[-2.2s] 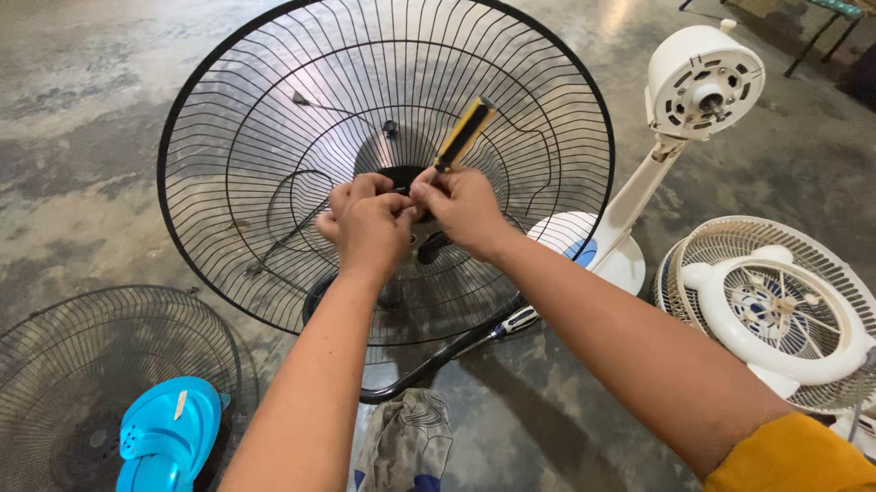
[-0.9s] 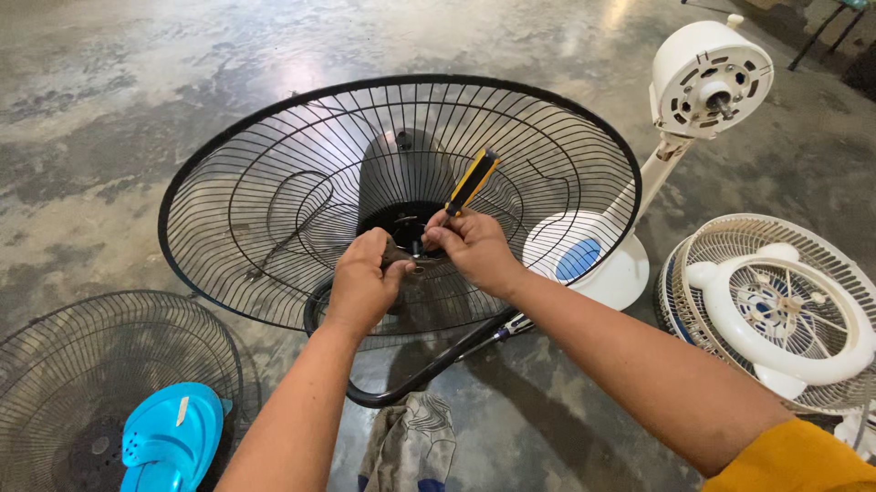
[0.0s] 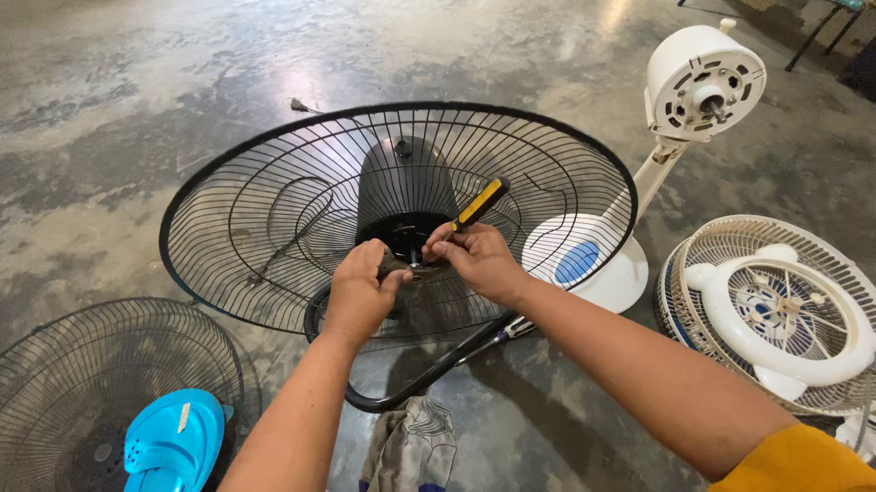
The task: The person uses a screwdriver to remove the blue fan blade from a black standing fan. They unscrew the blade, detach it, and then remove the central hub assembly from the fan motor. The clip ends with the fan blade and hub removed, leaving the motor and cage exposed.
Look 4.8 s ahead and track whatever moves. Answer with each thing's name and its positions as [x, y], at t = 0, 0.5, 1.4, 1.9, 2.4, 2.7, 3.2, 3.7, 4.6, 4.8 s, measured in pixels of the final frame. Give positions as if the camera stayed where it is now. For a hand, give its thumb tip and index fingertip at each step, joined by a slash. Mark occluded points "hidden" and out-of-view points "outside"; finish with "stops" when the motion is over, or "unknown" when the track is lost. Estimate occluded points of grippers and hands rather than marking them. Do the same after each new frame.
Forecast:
yellow and black screwdriver: [464, 219] [466, 233] [467, 231] [463, 230] [457, 217] [445, 203] [448, 215] [450, 216] [453, 216] [454, 200]
left hand: [408, 275]/[382, 263] [412, 287]/[391, 268] [411, 283]/[390, 269] [412, 282]/[391, 266] [405, 267]/[385, 258] [402, 245]/[384, 250] [419, 241]/[404, 241] [447, 236]/[438, 222] [406, 261]/[395, 274] [404, 241]/[390, 266]
right hand: [436, 246]/[430, 248] [443, 260]/[434, 262] [442, 257]/[433, 261] [438, 260]/[431, 262] [432, 245]/[429, 248] [423, 235]/[421, 237] [430, 245]/[429, 242] [441, 246]/[440, 243] [444, 211]/[452, 214] [442, 193]/[450, 200]

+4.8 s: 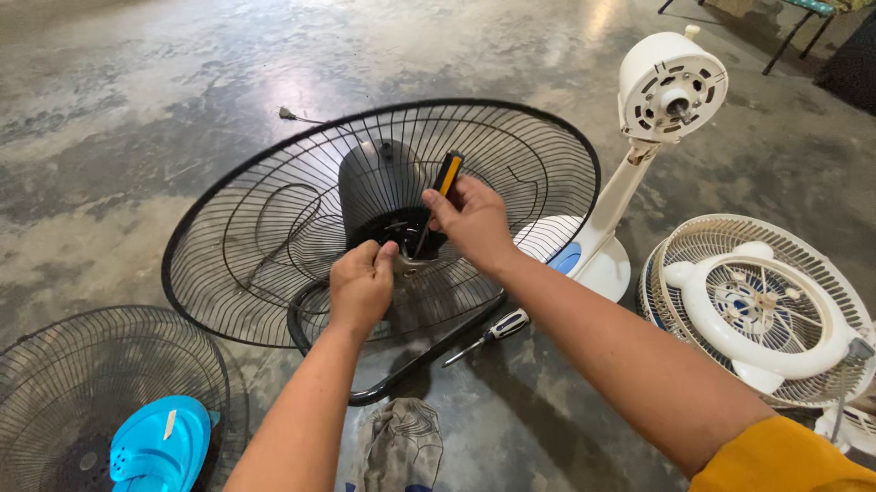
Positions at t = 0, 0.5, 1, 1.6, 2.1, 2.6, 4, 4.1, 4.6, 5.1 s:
yellow and black screwdriver: [438, 200] [419, 160] [415, 165] [422, 177] [411, 171] [426, 174] [411, 174] [407, 174] [413, 176] [418, 176]
grey metal blade hub: [409, 265] [394, 246] stops
black fan with wire cage: [393, 231] [382, 200] stops
left hand: [391, 241]/[377, 266] [366, 207]/[368, 235] [361, 209]/[365, 235] stops
right hand: [426, 193]/[435, 200] [409, 156]/[415, 164] [397, 158]/[410, 156] [396, 166]/[408, 174] [382, 169]/[412, 148] [420, 144]/[438, 131] [409, 148]/[420, 133] [401, 149]/[420, 141] [408, 157]/[418, 130] [409, 157]/[419, 135]

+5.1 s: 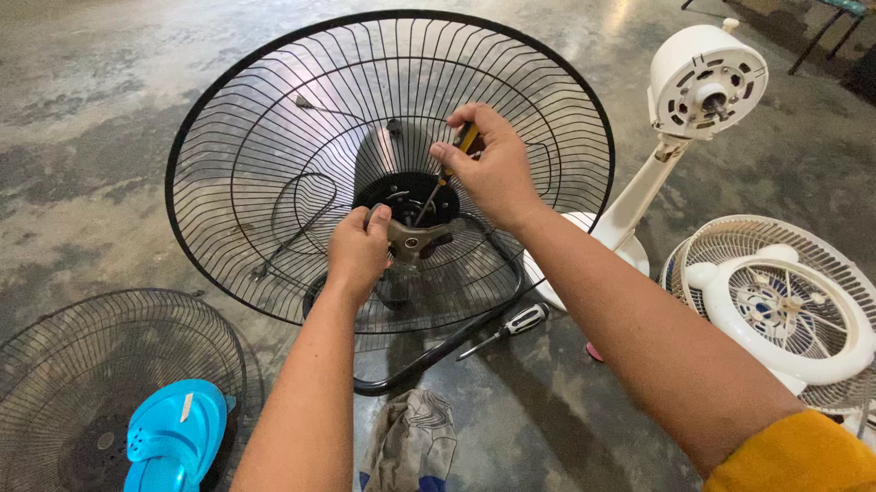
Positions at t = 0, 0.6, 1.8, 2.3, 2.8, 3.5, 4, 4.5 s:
left hand: [386, 206]/[390, 230] [386, 206]/[390, 229] [393, 221]/[389, 230] [412, 247]/[410, 244] [412, 249]/[409, 251] [410, 246]/[392, 226] [396, 234]/[390, 233] [391, 232]/[388, 231]
right hand: [438, 149]/[450, 126] [435, 152]/[448, 123] [438, 147]/[429, 104] [437, 153]/[432, 107] [434, 159]/[424, 114] [430, 163]/[434, 125] [431, 168]/[428, 126] [448, 168]/[423, 123]

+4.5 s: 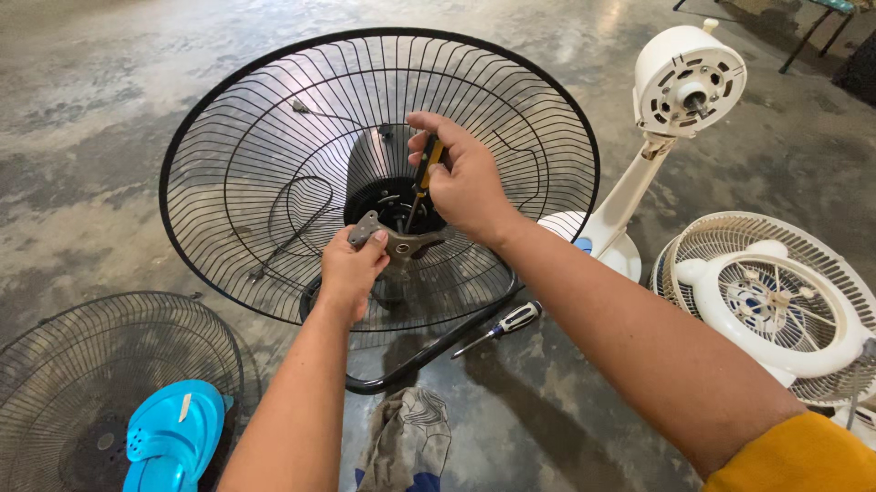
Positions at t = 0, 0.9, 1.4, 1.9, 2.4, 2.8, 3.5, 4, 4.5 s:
yellow and black screwdriver: [423, 179] hidden hidden hidden hidden [442, 177] [443, 174] [438, 179] [431, 179]
left hand: [382, 233]/[379, 232] [400, 247]/[392, 240] [407, 249]/[399, 244] [408, 248]/[401, 244] [382, 251]/[365, 216] [383, 255]/[364, 219] [395, 248]/[403, 239] stops
right hand: [435, 170]/[409, 125] [438, 237]/[439, 221] [441, 234]/[445, 234] [445, 231]/[448, 231] [440, 235]/[437, 203] [435, 155]/[435, 124] [449, 153]/[458, 119] [443, 158]/[453, 126] [433, 161]/[441, 126]

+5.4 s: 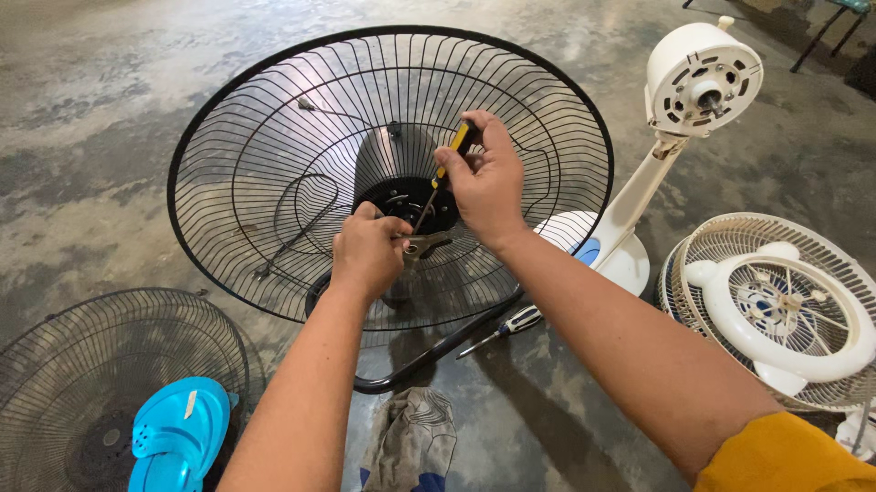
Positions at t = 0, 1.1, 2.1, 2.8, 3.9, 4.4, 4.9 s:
yellow and black screwdriver: [442, 174] [434, 173] [430, 167] [420, 171] [426, 174] stops
left hand: [405, 242]/[407, 231] [402, 242]/[409, 230] [416, 229]/[411, 229] [413, 229]/[408, 228] [382, 238]/[383, 227] [387, 237]/[384, 221] [395, 242]/[392, 230]
right hand: [440, 153]/[461, 120] [436, 155]/[436, 116] [428, 150]/[431, 107] [420, 157]/[423, 105] [429, 162]/[414, 113] [416, 160]/[425, 127] [408, 172]/[415, 133]

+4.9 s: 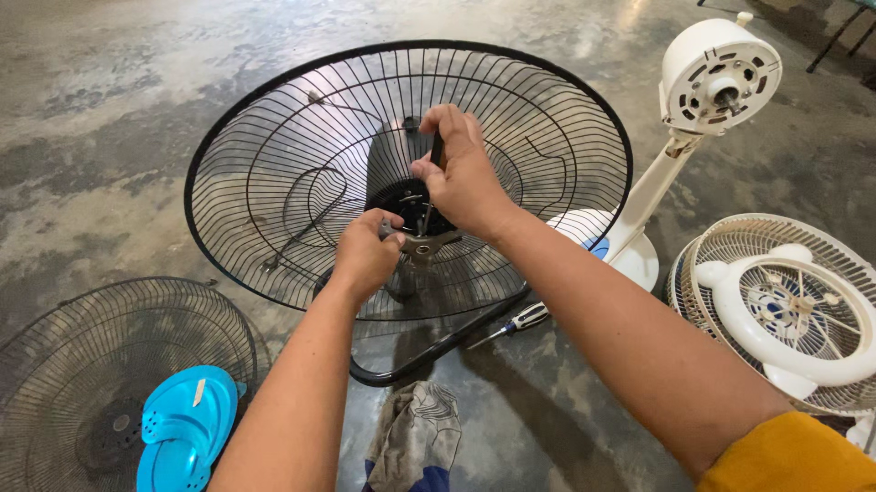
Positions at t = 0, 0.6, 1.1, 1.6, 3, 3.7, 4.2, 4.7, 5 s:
yellow and black screwdriver: [434, 174] [429, 181] [429, 180] [433, 178] [469, 148] [466, 151] [463, 224] [499, 246] [493, 250]
left hand: [402, 238]/[400, 226] [403, 237]/[403, 230] [404, 237]/[403, 228] [404, 239]/[403, 226] [421, 257]/[414, 248] [431, 260]/[421, 245] [436, 243]/[420, 238] [444, 244]/[419, 238] [427, 257]/[415, 240]
right hand: [417, 167]/[425, 128] [415, 172]/[414, 139] [417, 177]/[431, 141] [443, 177]/[422, 132] [460, 162]/[456, 114] [463, 167]/[462, 96] [461, 236]/[454, 210] [452, 251]/[458, 235] [440, 258]/[448, 241]

